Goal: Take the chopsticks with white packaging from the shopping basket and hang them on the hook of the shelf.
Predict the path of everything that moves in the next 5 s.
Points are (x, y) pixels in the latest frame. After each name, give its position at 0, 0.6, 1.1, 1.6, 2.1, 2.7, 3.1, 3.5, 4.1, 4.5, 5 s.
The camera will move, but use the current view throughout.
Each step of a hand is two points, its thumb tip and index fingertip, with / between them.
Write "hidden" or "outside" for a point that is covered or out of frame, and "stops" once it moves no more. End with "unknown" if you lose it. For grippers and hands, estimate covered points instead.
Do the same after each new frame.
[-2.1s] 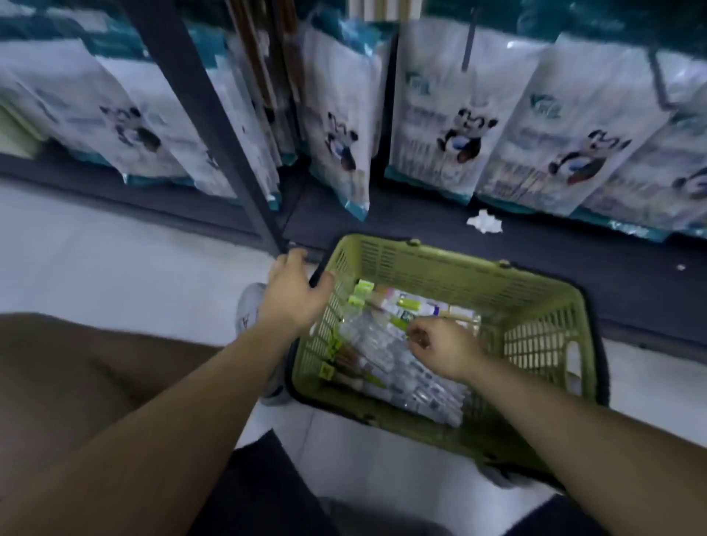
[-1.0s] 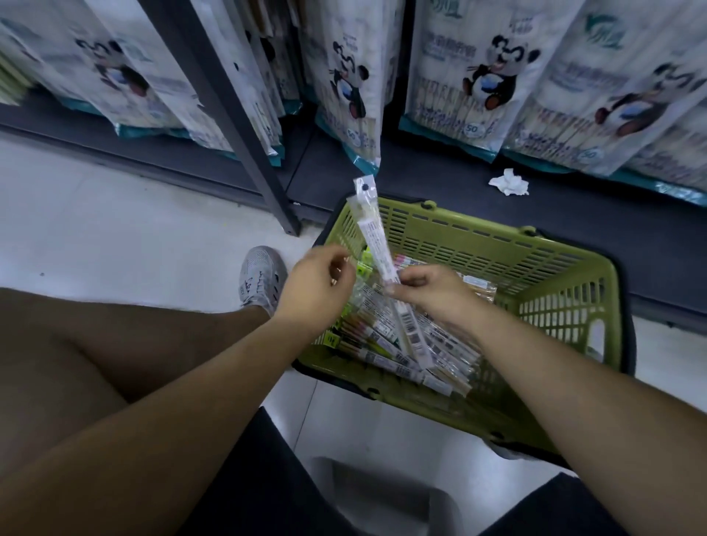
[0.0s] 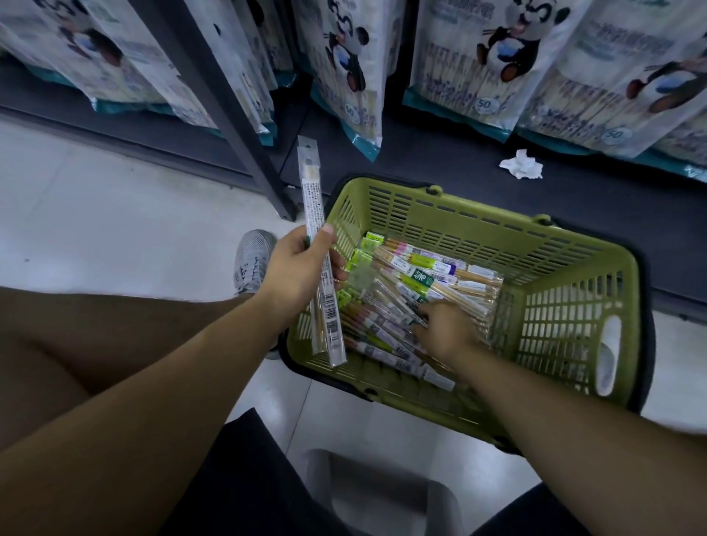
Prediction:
bunch of white-packaged chopsticks: (321, 256) (352, 265) (322, 261) (322, 260) (323, 261) (355, 257) (359, 262) (411, 193) hidden hidden hidden
left hand: (329, 226)/(332, 244) (354, 232)/(370, 239) (332, 212)/(327, 223) (336, 222)/(334, 227) (335, 220)/(333, 225) (345, 217)/(356, 218) (366, 215)/(366, 216) (447, 137)/(457, 99) unknown
right hand: (411, 323)/(417, 311) (350, 278)/(367, 283) (410, 300)/(414, 292) (414, 331)/(427, 301) (416, 319)/(425, 298) (360, 263)/(363, 259) (367, 261)/(373, 232) (471, 33)/(488, 62) unknown

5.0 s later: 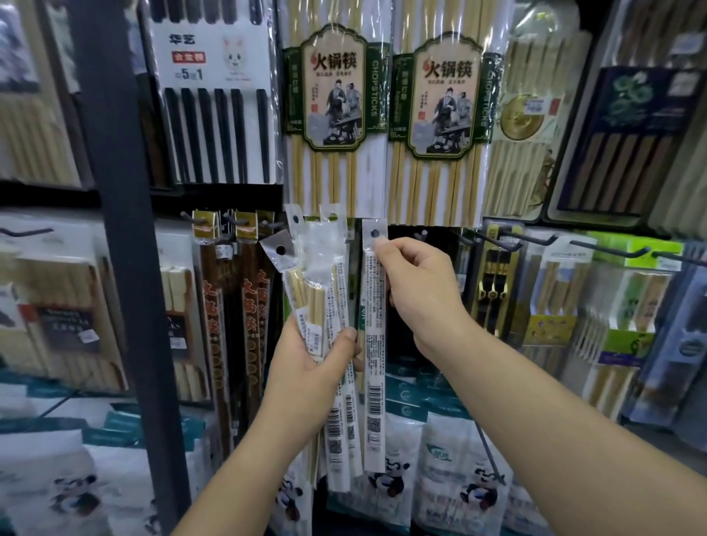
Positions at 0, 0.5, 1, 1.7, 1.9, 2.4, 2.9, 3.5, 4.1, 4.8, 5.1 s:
bunch of white-packaged chopsticks: (328, 348) (320, 354) (335, 373) (315, 366) (315, 367) (309, 364) (315, 373) (305, 370) (306, 373) (301, 367) (306, 375)
white chopstick pack 2: hidden hidden (363, 361) (365, 337) (364, 338) (374, 348) (365, 321) hidden hidden hidden hidden
white chopstick pack 3: hidden hidden hidden hidden hidden hidden hidden (371, 346) (362, 314) hidden hidden
white chopstick pack 4: hidden hidden hidden hidden hidden hidden hidden hidden (330, 374) (369, 350) (366, 347)
left hand: (351, 329)/(342, 318) (341, 334)/(341, 335) (356, 343)/(361, 323) (331, 332)/(333, 316) (333, 337)/(330, 321) (329, 332)/(326, 316) (341, 338)/(339, 313) (324, 340)/(329, 336) (336, 340)/(331, 316) (326, 341)/(329, 355) (337, 348)/(333, 340)
right hand: (378, 236)/(364, 260) (376, 243)/(379, 275) (358, 262)/(348, 273) (372, 246)/(367, 275) (371, 250)/(368, 280) (379, 246)/(395, 282) (353, 259)/(356, 276) (380, 237)/(369, 261) (381, 250)/(384, 268) (382, 238)/(375, 261) (379, 234)/(372, 260)

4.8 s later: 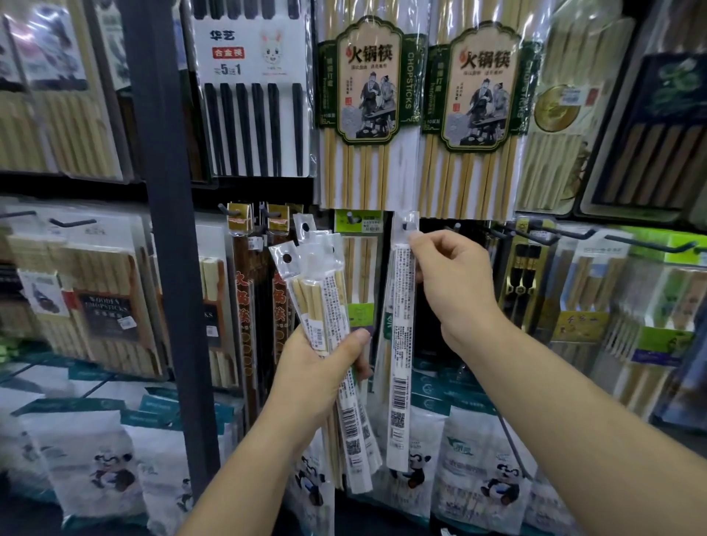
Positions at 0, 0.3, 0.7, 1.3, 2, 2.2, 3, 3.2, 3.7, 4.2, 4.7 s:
bunch of white-packaged chopsticks: (334, 356) (338, 363) (340, 364) (343, 368) (334, 361) (331, 364) (340, 358) (338, 358) (334, 363) (332, 368) (338, 365)
white chopstick pack 4: (401, 340) (397, 338) (398, 337) (393, 312) hidden hidden hidden hidden hidden hidden hidden
white chopstick pack 5: hidden hidden hidden (367, 351) (398, 339) (399, 335) (395, 320) (395, 320) hidden hidden hidden
white chopstick pack 6: hidden hidden hidden hidden hidden (343, 369) (362, 385) (366, 386) (396, 345) (397, 304) (389, 319)
left hand: (358, 331)/(361, 345) (368, 338)/(364, 330) (371, 338)/(364, 327) (388, 338)/(374, 315) (370, 328)/(364, 332) (361, 320)/(357, 336) (362, 322)/(377, 309) (367, 324)/(382, 309) (354, 320)/(362, 354) (331, 316)/(350, 334) (356, 322)/(365, 310)
right hand: (414, 231)/(406, 254) (410, 227)/(403, 252) (411, 231)/(406, 256) (377, 263)/(373, 285) (409, 231)/(403, 256) (408, 236)/(404, 267) (381, 262)/(379, 280) (379, 261)/(374, 273) (408, 229)/(404, 252) (409, 248)/(412, 265) (350, 280)/(355, 291)

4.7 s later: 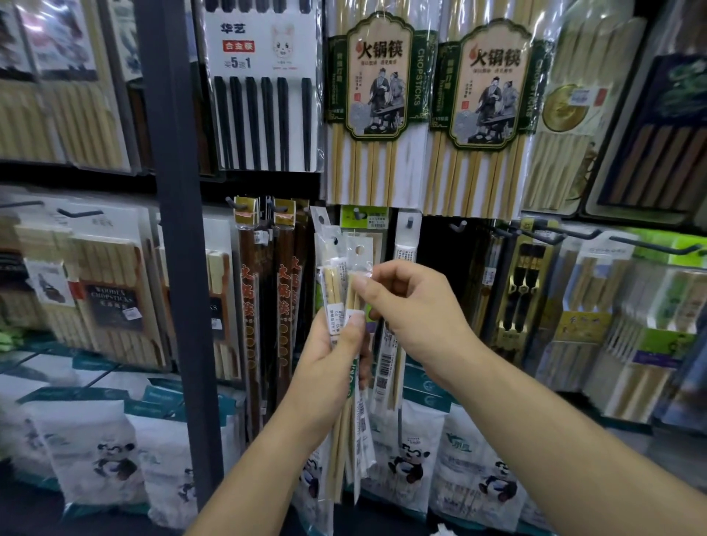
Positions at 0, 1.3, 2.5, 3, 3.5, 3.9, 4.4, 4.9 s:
white chopstick pack 7: (352, 365) (396, 306) hidden hidden hidden hidden hidden hidden
white chopstick pack 8: hidden (351, 367) (400, 336) (395, 305) hidden hidden hidden hidden
white chopstick pack 9: hidden hidden hidden (358, 350) (385, 334) (407, 334) stops
left hand: (360, 316)/(370, 306) (355, 311)/(368, 317) (354, 315)/(367, 322) (360, 316)/(373, 321) (363, 319)/(378, 317) (354, 318)/(366, 332) (345, 323)/(360, 330) (356, 319)/(371, 330)
right hand: (356, 276)/(360, 286) (408, 251)/(405, 266) (416, 227)/(409, 252) (409, 253)/(399, 267) (408, 239)/(399, 256) (420, 227)/(410, 253) (420, 226)/(413, 255) (419, 230)/(422, 264)

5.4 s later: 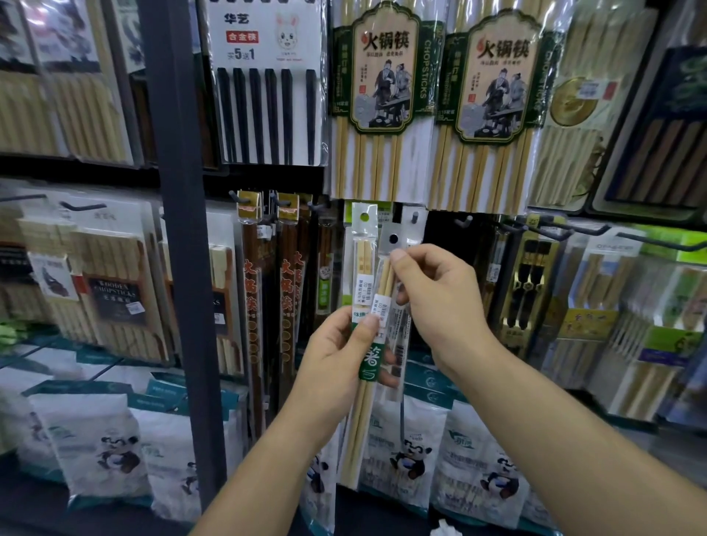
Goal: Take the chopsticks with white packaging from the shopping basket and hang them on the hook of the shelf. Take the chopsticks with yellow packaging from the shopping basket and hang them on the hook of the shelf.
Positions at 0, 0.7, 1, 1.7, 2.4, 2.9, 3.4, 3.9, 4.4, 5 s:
bunch of white-packaged chopsticks: (357, 329) (356, 335) (359, 331) (396, 328) (401, 327) (401, 309) (399, 295) (401, 299) (396, 298) hidden
white chopstick pack 10: (371, 356) (400, 332) (399, 308) hidden hidden hidden hidden hidden hidden hidden
left hand: (376, 314)/(392, 315) (361, 310)/(375, 322) (364, 310)/(378, 311) (395, 315)/(397, 298) (395, 324)/(399, 319) (405, 265)/(398, 248) (403, 253)/(406, 247) (412, 290)/(407, 267) (327, 483)/(330, 486) outside
right hand: (398, 249)/(387, 265) (419, 229)/(411, 254) (426, 236)/(424, 259) (420, 219)/(411, 244) (421, 228)/(418, 251) (414, 266)/(417, 240) (414, 258)/(410, 244) (430, 283)/(432, 265) (416, 535)/outside outside

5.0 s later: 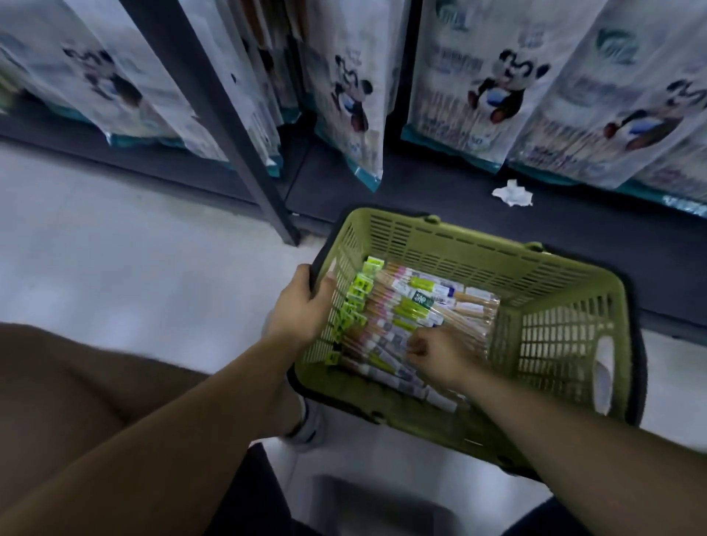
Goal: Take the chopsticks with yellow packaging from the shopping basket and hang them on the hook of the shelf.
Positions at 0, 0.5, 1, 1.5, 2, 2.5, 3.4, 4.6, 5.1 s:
bunch of yellow-packaged chopsticks: (400, 337) (402, 336) (333, 300) (325, 304) (323, 305) (346, 292) (307, 284) (328, 291) (310, 285)
yellow and green-label chopstick pack pair: (423, 301) (423, 301) (423, 301) (425, 307) (422, 315) (368, 280) (316, 283) (320, 291) (304, 285)
yellow chopstick pack: hidden hidden hidden hidden hidden hidden (401, 348) (341, 291) (320, 285)
left hand: (332, 271)/(321, 284) (331, 279)/(312, 264) (327, 259)/(334, 275) (332, 268)/(333, 277) (331, 267)/(332, 276) (336, 264)/(352, 267) (320, 263)/(318, 259) (340, 253)/(345, 255) (322, 256)/(319, 263)
right hand: (407, 357)/(409, 354) (402, 338)/(406, 341) (391, 310)/(392, 313) (434, 312)/(435, 307) (427, 324)/(431, 317) (362, 304)/(366, 301) (387, 367)/(395, 341) (336, 283)/(345, 281) (386, 371)/(395, 336)

